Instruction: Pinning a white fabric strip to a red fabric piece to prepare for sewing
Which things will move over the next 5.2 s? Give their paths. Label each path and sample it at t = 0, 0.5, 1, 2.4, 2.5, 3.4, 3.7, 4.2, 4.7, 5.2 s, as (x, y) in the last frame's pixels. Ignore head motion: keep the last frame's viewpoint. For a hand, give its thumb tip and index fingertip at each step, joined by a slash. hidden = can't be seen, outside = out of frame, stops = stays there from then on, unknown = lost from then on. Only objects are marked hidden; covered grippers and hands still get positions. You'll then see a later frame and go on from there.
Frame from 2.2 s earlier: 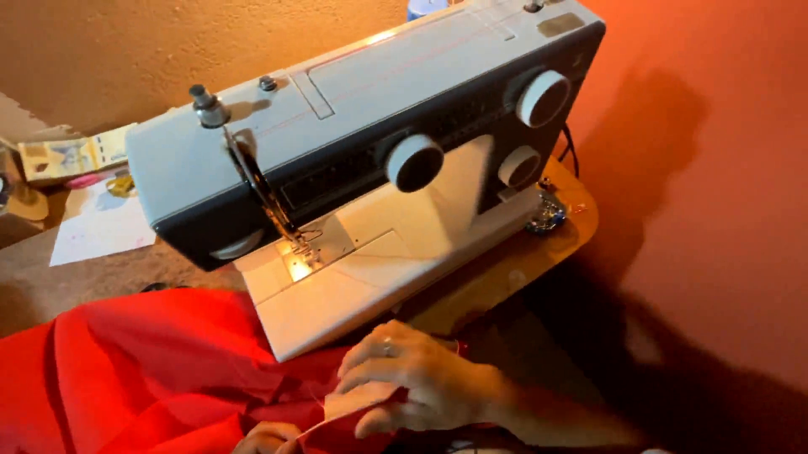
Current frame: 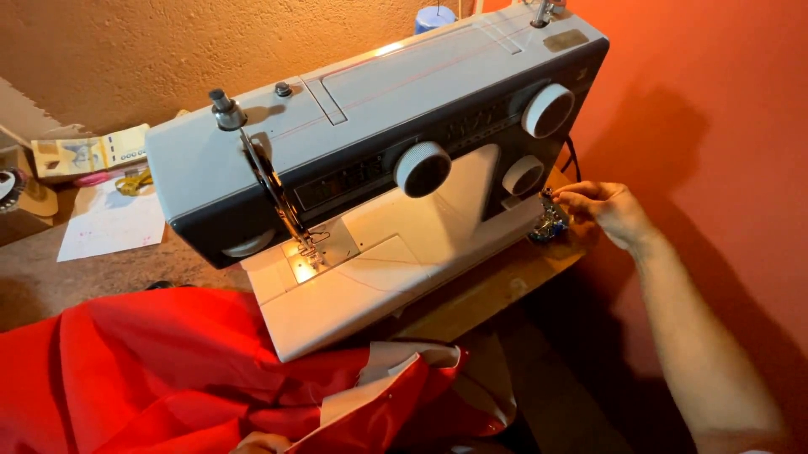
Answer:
red fabric piece: hidden hidden (171, 384) (121, 404) (93, 420) outside outside outside outside outside
white fabric strip: hidden hidden (353, 404) outside outside outside outside outside outside outside
sewing pin: hidden hidden (556, 210) (496, 267) (498, 270) (307, 413) (301, 436) outside outside outside
right hand: (562, 197)/(558, 194) (568, 212)/(552, 198) (575, 216)/(559, 203) (502, 272)/(500, 263) (508, 274)/(506, 262) (322, 419)/(333, 400) (318, 432)/(334, 427) (322, 449)/(340, 437) outside outside

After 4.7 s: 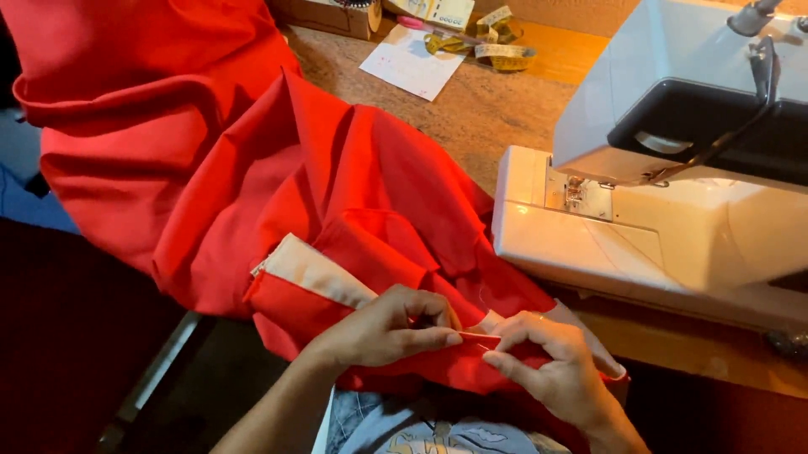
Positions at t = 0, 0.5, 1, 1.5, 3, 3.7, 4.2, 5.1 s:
white fabric strip: (336, 284) (336, 284) (335, 284) (335, 284) (358, 292) (356, 294) (359, 296) (373, 296)
left hand: (459, 338)/(440, 345) (459, 341)/(432, 347) (460, 339)/(449, 344) (456, 334)/(441, 341) (455, 332)/(448, 310) (455, 324)/(452, 319) (457, 327)/(454, 327) (446, 319)/(448, 320)
right hand: (489, 359)/(499, 356) (494, 355)/(500, 359) (492, 353)/(505, 357) (487, 353)/(500, 352) (471, 328)/(479, 306) (474, 323)/(477, 317) (469, 330)/(474, 319) (476, 322)/(490, 326)

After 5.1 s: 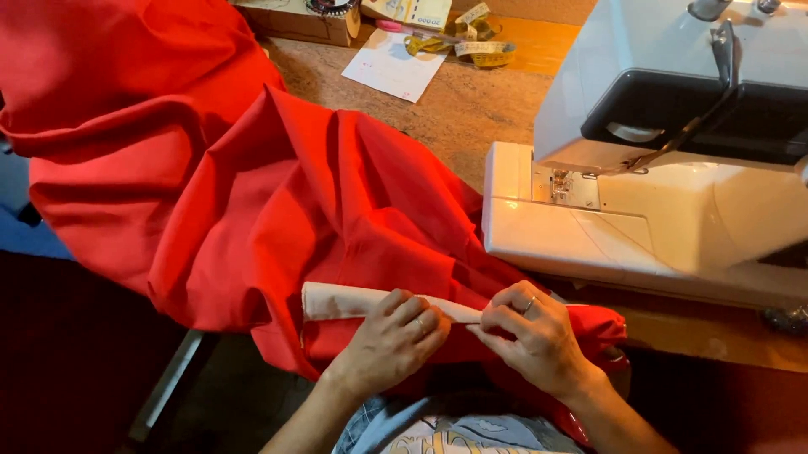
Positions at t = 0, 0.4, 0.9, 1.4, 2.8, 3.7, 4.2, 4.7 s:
red fabric piece: (260, 209) (266, 215) (278, 202) (284, 199) (306, 194) (465, 198) (438, 198) (419, 198)
white fabric strip: (366, 303) (359, 308) (388, 307) (390, 305) (384, 316) (547, 320) (533, 315) (522, 311)
left hand: (439, 321)/(442, 322) (451, 326)/(443, 336) (475, 345)/(481, 338) (471, 337)/(457, 347) (476, 349)/(477, 334) unknown
right hand: (470, 322)/(484, 325) (474, 337)/(471, 327) (486, 364)/(492, 332) (489, 345)/(496, 335) (501, 345)/(497, 341) (559, 327)/(549, 319) (761, 335)/(743, 328) (802, 297)/outside

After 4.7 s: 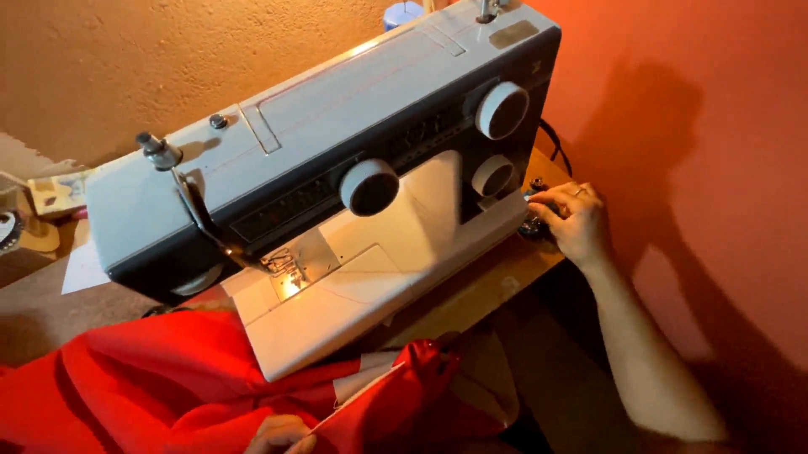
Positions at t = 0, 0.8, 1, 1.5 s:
red fabric piece: (170, 385) outside stops
white fabric strip: (356, 383) (308, 440) stops
left hand: (309, 438)/(305, 433) outside outside outside
right hand: (529, 205)/(533, 198) (342, 447)/(342, 435) outside (328, 449)/(334, 443)

